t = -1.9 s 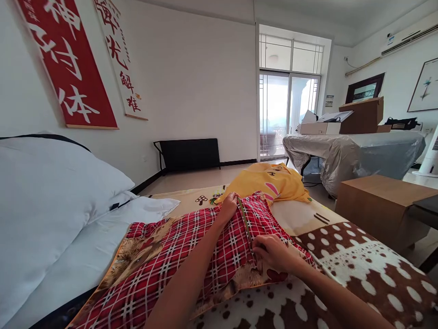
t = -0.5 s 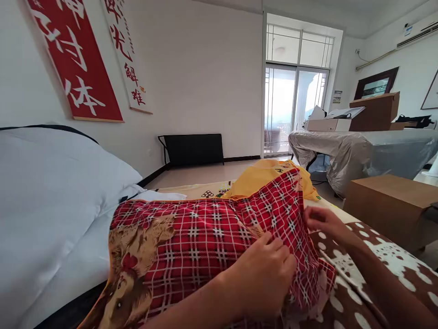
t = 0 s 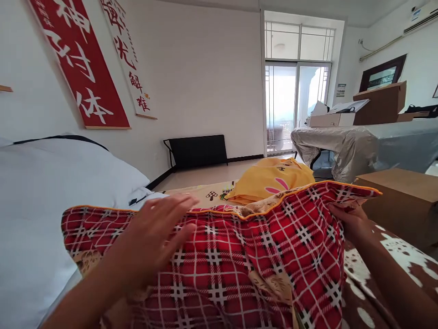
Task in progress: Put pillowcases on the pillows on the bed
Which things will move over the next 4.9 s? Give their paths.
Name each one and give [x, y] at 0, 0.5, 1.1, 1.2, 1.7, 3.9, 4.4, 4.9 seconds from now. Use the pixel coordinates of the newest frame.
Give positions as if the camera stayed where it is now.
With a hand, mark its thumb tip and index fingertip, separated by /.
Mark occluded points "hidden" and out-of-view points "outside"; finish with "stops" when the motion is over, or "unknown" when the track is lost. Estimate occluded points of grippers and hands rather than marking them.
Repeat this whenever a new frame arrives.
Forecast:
red plaid pillow: [219, 270] [200, 250] [212, 246] [211, 246] [214, 250] [243, 267] [245, 250] [254, 258]
left hand: [191, 231]/[200, 211] [132, 194]/[132, 201] [161, 201]/[163, 203] [162, 200]/[163, 203] [167, 196]/[164, 197] unknown
right hand: [327, 205]/[322, 198] [324, 165]/[323, 177] [300, 194]/[306, 199] [281, 222]/[292, 224] [291, 205]/[293, 213] [329, 237]/[329, 243] [309, 205]/[310, 209] unknown

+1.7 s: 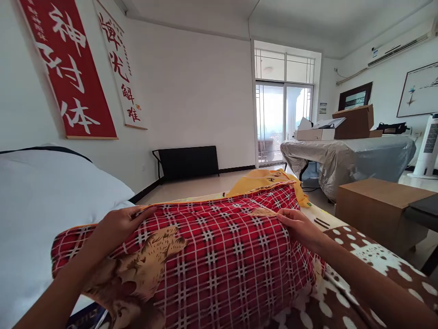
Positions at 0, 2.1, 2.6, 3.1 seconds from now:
red plaid pillow: [202, 265] [232, 286] [235, 265] [244, 274]
right hand: [276, 215]/[279, 223] [316, 246]/[317, 254] [297, 215]/[298, 220] unknown

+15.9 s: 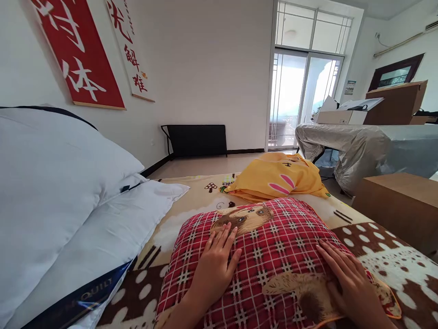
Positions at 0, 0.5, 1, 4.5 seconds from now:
left hand: [238, 251]/[238, 228] [193, 245]/[192, 230] [225, 215]/[222, 208] [239, 233]/[243, 231]

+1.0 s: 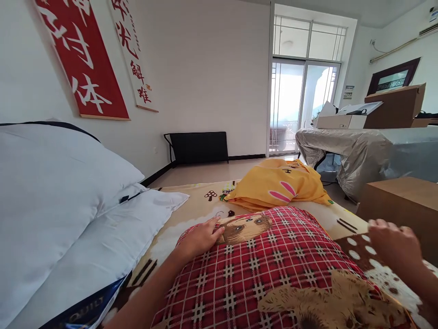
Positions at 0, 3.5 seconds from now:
left hand: [224, 227]/[221, 219] [239, 246]/[243, 243]

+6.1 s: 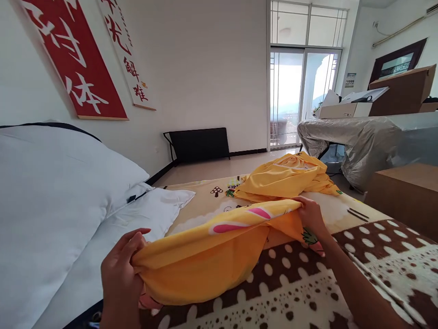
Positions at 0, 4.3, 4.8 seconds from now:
yellow rabbit-print pillowcase: [216, 251] hidden [290, 257]

